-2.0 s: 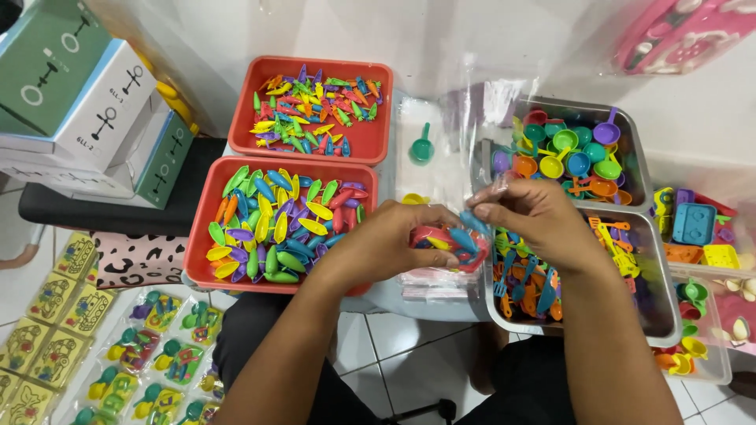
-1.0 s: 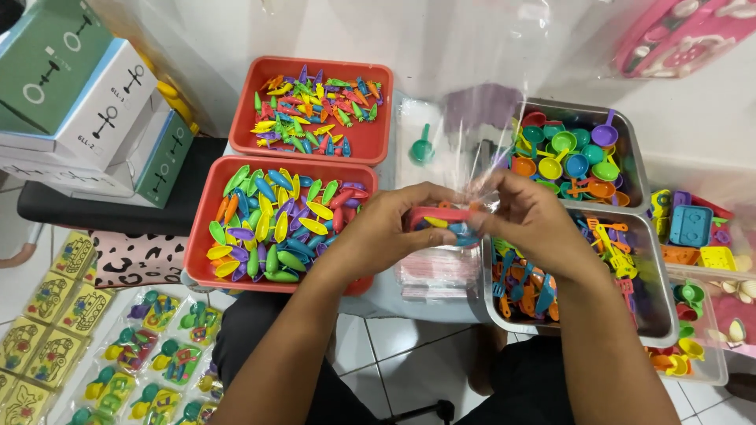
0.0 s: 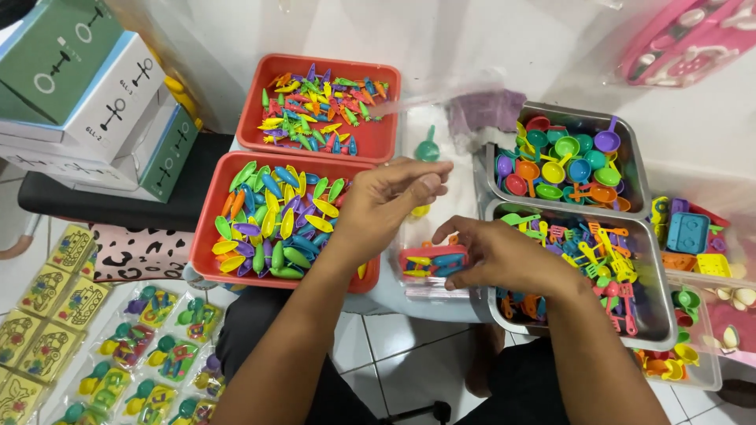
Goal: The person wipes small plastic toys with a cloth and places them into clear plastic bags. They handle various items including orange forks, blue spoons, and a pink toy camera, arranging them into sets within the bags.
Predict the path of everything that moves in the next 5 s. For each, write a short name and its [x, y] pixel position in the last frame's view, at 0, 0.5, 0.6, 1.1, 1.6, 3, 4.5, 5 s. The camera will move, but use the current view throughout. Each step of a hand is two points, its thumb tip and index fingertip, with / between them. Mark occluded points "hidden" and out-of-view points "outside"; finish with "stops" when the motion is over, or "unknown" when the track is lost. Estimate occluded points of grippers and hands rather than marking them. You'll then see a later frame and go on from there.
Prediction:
clear plastic bag with toy set: [437, 213] [434, 211] [434, 211] [447, 220] [435, 230] [435, 252] [446, 235] [446, 226]
yellow toy pot: [419, 210] [462, 238] [471, 244] [522, 276] [470, 293] [462, 193] hidden [430, 250]
left hand: [437, 183]/[449, 166] [437, 177]/[449, 168] [447, 189]/[459, 181] [445, 186]/[464, 178] [433, 179]/[444, 163] [468, 219]/[469, 190] [486, 229]/[488, 210] [415, 213]/[440, 118]
right hand: [452, 286]/[439, 243] [445, 205]/[443, 201] [433, 207]/[429, 199] [524, 263]/[516, 262] [477, 283]/[468, 280] [480, 198]/[478, 182] [464, 273]/[454, 214] [463, 254]/[459, 238]

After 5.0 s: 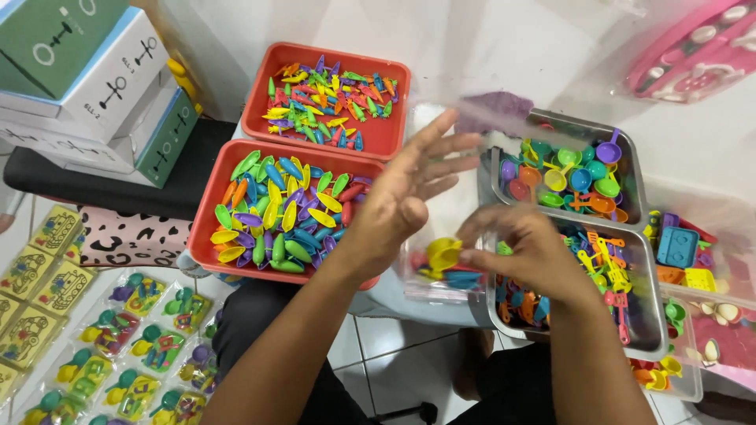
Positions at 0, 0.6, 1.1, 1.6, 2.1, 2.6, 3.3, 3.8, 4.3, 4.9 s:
clear plastic bag with toy set: [455, 230] [491, 202] [487, 206] [440, 195] [441, 190] [490, 198] [527, 206] [527, 207] [492, 207] [463, 204]
yellow toy pot: [443, 254] [478, 203] [470, 212] [400, 185] [405, 201] [441, 207] [465, 220] [471, 224] [458, 204] [436, 226]
teal toy pan: [434, 153] [434, 153] [434, 153] [434, 153] [449, 147] [736, 133] [681, 179] [652, 189] [531, 225] [529, 217]
left hand: [435, 215]/[457, 121] [471, 231]/[469, 208] [472, 237]/[469, 202] [427, 204]/[429, 178] [425, 223]/[432, 195] [457, 225]/[458, 197] [481, 240]/[485, 212] [490, 246]/[493, 219] [476, 224]/[475, 198] [462, 204]/[467, 159]
right hand: [467, 260]/[464, 243] [493, 228]/[502, 194] [490, 233]/[497, 201] [492, 176]/[487, 166] [454, 147]/[453, 135] [732, 171]/outside [686, 182]/[735, 157] [660, 180]/[695, 149] [630, 152]/[569, 140] [489, 236]/[505, 217]

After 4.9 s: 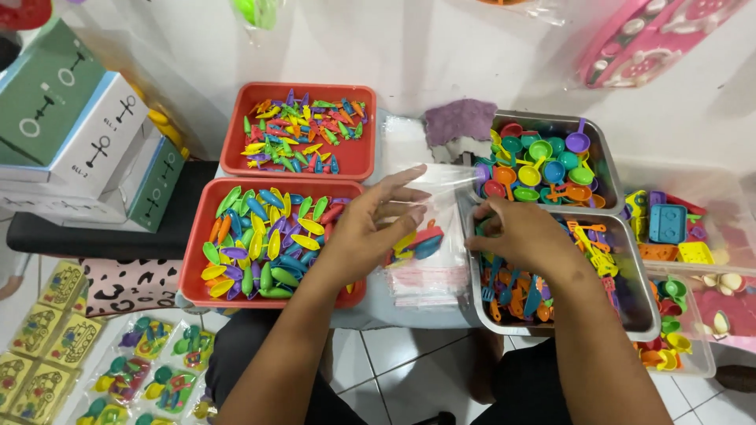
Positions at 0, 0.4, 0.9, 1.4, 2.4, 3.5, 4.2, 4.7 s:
clear plastic bag with toy set: [425, 218] [408, 223] [414, 226] [414, 252] [410, 259] [417, 255] [417, 250] [454, 231]
yellow toy pot: [403, 242] [400, 249] [397, 260] [397, 273] [392, 273] [398, 274] [398, 269] [437, 233]
teal toy pan: [490, 223] [488, 218] [434, 295] [522, 209] [443, 206] [439, 215] [415, 230] [471, 212]
left hand: [423, 218]/[424, 174] [418, 194]/[421, 178] [407, 181]/[408, 154] [423, 196]/[424, 171] [444, 225]/[442, 186] [450, 228]/[454, 194] [427, 201]/[435, 180] [446, 267]/[450, 187]
right hand: [465, 243]/[480, 221] [493, 218]/[485, 210] [429, 294]/[423, 291] [530, 196]/[518, 183] [499, 202]/[490, 196] [475, 201]/[513, 170] [437, 247]/[449, 186] [478, 229]/[474, 197]

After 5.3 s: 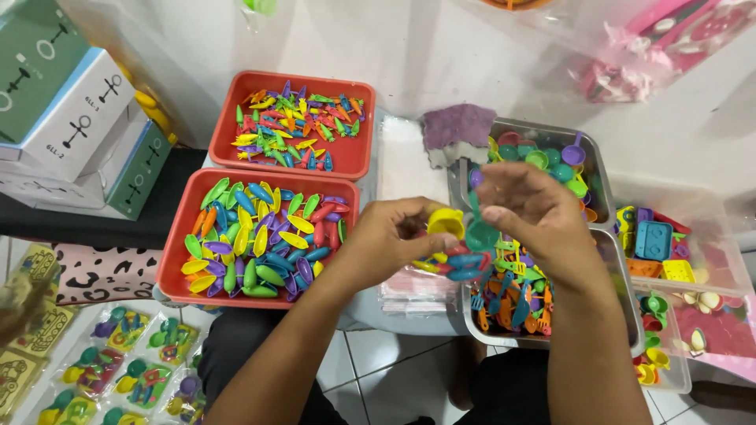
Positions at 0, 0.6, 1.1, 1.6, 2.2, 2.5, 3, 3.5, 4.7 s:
clear plastic bag with toy set: [478, 218] [464, 195] [450, 186] [449, 177] [438, 202] [441, 209] [471, 223] [463, 190] [456, 192]
yellow toy pot: [445, 224] [440, 208] [419, 215] [409, 212] [409, 210] [412, 219] [450, 232] [437, 185] [431, 191]
teal toy pan: [481, 234] [474, 217] [452, 217] [442, 216] [445, 219] [449, 225] [490, 234] [477, 187] [469, 193]
left hand: [453, 248]/[453, 223] [439, 218]/[440, 190] [414, 189]/[424, 180] [405, 183]/[409, 170] [405, 188]/[398, 180] [407, 197]/[397, 188] [442, 247]/[425, 167] [452, 223]/[453, 211] [454, 239]/[441, 202]
right hand: [489, 207]/[486, 176] [489, 198]/[482, 184] [489, 197]/[483, 186] [490, 200]/[488, 188] [501, 206]/[513, 192] [502, 209]/[518, 196] [524, 196]/[537, 190] [647, 163]/[563, 140] [484, 244]/[481, 185]

